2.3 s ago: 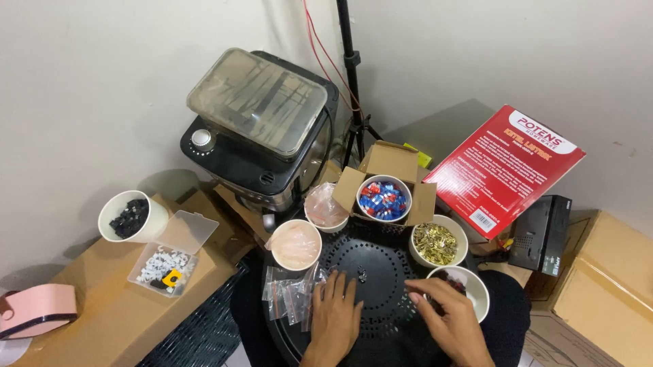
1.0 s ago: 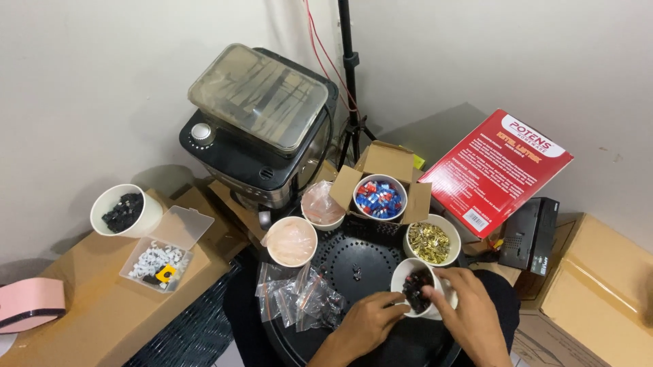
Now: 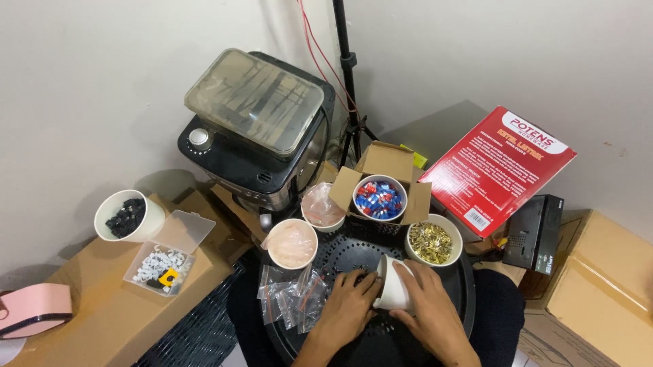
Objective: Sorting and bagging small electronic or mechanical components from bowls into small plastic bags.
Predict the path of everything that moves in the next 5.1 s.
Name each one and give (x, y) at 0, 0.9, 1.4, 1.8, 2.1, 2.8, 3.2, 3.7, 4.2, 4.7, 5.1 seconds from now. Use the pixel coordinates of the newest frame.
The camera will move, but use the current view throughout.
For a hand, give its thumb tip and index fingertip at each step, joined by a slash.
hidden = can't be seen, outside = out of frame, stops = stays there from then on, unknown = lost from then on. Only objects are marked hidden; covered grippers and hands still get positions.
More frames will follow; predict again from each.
pile of small black and red components: hidden (374, 284) (369, 276) (365, 271) (366, 273) (361, 271) (363, 269) (360, 274) (362, 268) stops
left hand: (372, 311)/(381, 281) (366, 307)/(355, 268) (371, 302)/(383, 275) (395, 323)/(395, 292) (380, 315)/(374, 283) (384, 321)/(389, 287) (375, 317)/(378, 290) (410, 338)/(410, 299) (391, 330)/(385, 300) (413, 332)/(415, 296) (403, 328)/(398, 292)

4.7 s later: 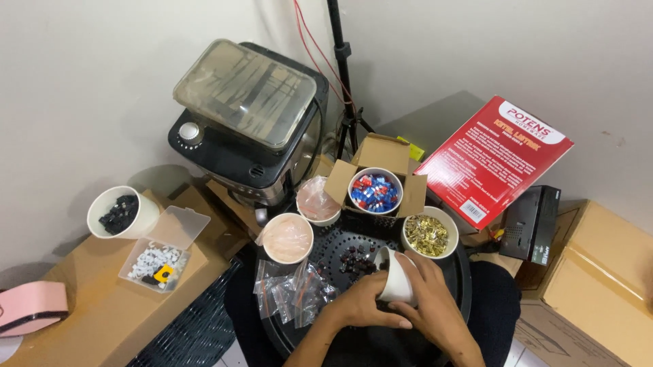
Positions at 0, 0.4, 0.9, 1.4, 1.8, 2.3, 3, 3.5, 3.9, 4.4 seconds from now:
white paper cup: (395, 276) (393, 279) (393, 279) (393, 279) (393, 279) (394, 279) (394, 279) (405, 280) (440, 291) (442, 289)
left hand: (408, 325)/(411, 289) (398, 321)/(394, 285) (397, 321)/(390, 274) (400, 326)/(399, 281) (398, 326)/(395, 284) (401, 333)/(405, 276) (396, 335)/(389, 293) (392, 320)/(377, 284) (413, 332)/(416, 292) (372, 285)/(372, 269)
right hand: (393, 306)/(396, 254) (390, 310)/(391, 257) (388, 308)/(391, 257) (389, 309)/(390, 258) (389, 308)/(390, 257) (388, 310)/(392, 257) (391, 310)/(396, 258) (407, 314)/(420, 262) (443, 321)/(463, 270) (418, 308)/(444, 259)

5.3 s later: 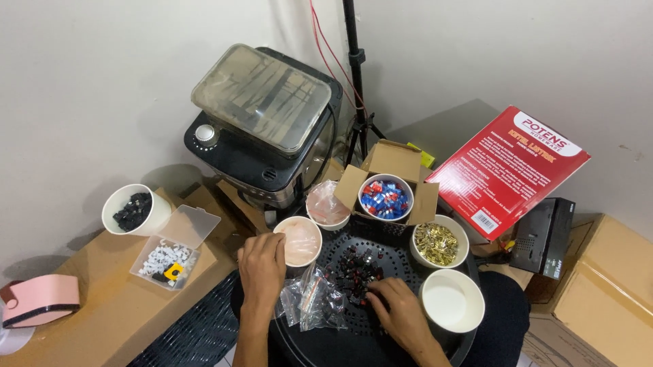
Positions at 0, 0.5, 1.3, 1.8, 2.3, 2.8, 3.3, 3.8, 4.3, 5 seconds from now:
small clear zip bag: hidden (318, 256) (347, 273) (317, 200) (326, 198) (326, 187) stops
small clear zip bag: hidden hidden hidden hidden hidden hidden hidden hidden (301, 239) (325, 257)
left hand: (282, 242)/(283, 234) (312, 258)/(315, 250) (351, 285)/(350, 267) (323, 214)/(325, 209) (347, 220)/(341, 209) (343, 229)/(336, 208) (300, 245)/(295, 229) (306, 243)/(306, 237) (305, 244)/(304, 239) (328, 254)/(327, 251)
right hand: (367, 296)/(368, 288) (360, 290)/(359, 274) (357, 287)/(358, 283) (354, 294)/(353, 282) (357, 297)/(354, 291) (358, 297)/(355, 292) (360, 297)/(355, 293) (365, 298)/(360, 293) (386, 332)/(378, 328) (400, 299)/(396, 292)

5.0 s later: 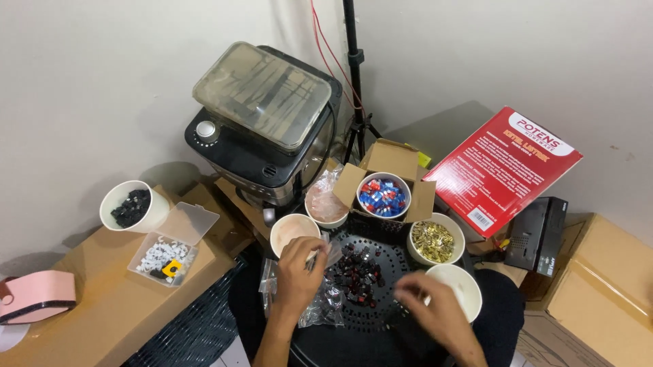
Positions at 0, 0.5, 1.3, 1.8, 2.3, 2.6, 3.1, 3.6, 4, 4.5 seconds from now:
paper cup of gold metal terminals: (436, 241) (436, 240) (402, 254) (458, 271) (450, 288) (433, 277) (441, 250) stops
small clear zip bag: (324, 253) (337, 259) (339, 258) (332, 255) (336, 254) (337, 256) (337, 264) (366, 280) (367, 265) (360, 260)
left hand: (328, 249)/(327, 247) (340, 256)/(338, 254) (342, 256)/(339, 254) (336, 255)/(333, 252) (341, 252)/(337, 250) (341, 255)/(337, 252) (344, 265)/(344, 258) (363, 275)/(368, 270) (371, 277)/(365, 256) (364, 278)/(367, 269)
right hand: (398, 295)/(395, 288) (418, 255)/(419, 254) (404, 286)/(402, 281) (450, 309)/(459, 309) (439, 323)/(441, 314) (401, 301)/(414, 292) (411, 266)/(417, 256) (380, 276)/(381, 255) (377, 256)/(373, 253) (368, 255)/(362, 249)

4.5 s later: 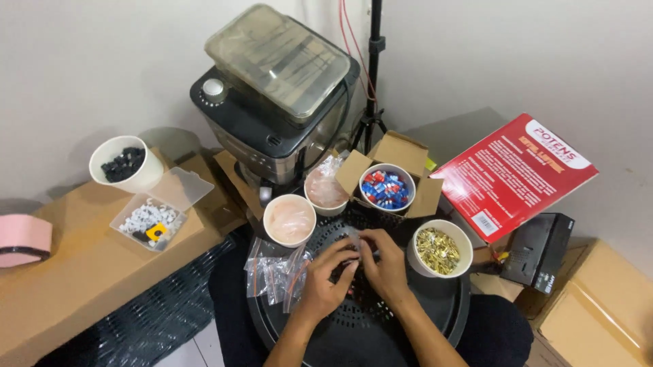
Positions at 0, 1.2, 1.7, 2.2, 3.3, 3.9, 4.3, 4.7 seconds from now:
small clear zip bag: (354, 245) (354, 258) (359, 262) (362, 264) (347, 254) (359, 259) stops
left hand: (356, 262)/(361, 254) (348, 258)/(343, 257) (363, 274)/(359, 247) (370, 282)/(362, 250) (361, 265)/(341, 237) (368, 273)/(356, 244) stops
right hand: (363, 241)/(358, 235) (364, 260)/(364, 255) (356, 269)/(353, 251) (370, 262)/(364, 249) (369, 259)/(364, 252) (371, 257)/(372, 251) (363, 264)/(363, 260) (363, 267)/(361, 260)

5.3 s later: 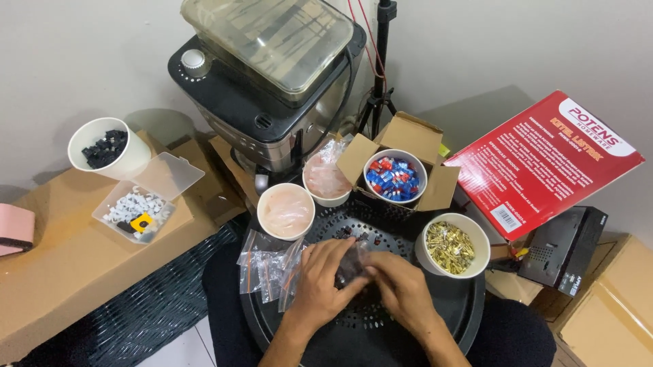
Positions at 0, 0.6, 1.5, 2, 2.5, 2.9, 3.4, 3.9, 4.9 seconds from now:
small clear zip bag: (354, 262) (366, 266) (364, 244) (365, 242) (368, 236) (359, 246) (365, 251) (362, 258) (362, 245)
left hand: (369, 276)/(353, 242) (353, 262)/(355, 251) (339, 255)/(342, 242) (339, 255)/(340, 239) (354, 253)/(359, 242) (345, 246)/(364, 216) (330, 256)/(366, 222) (338, 269)/(370, 229) (355, 255)/(365, 224)
right hand: (370, 269)/(361, 259) (380, 263)/(376, 260) (363, 263)/(369, 234) (365, 260)/(363, 252) (369, 250)/(362, 246) (369, 251)/(361, 248) (370, 255)/(363, 255) (364, 259)/(359, 259) (362, 250)/(357, 251)

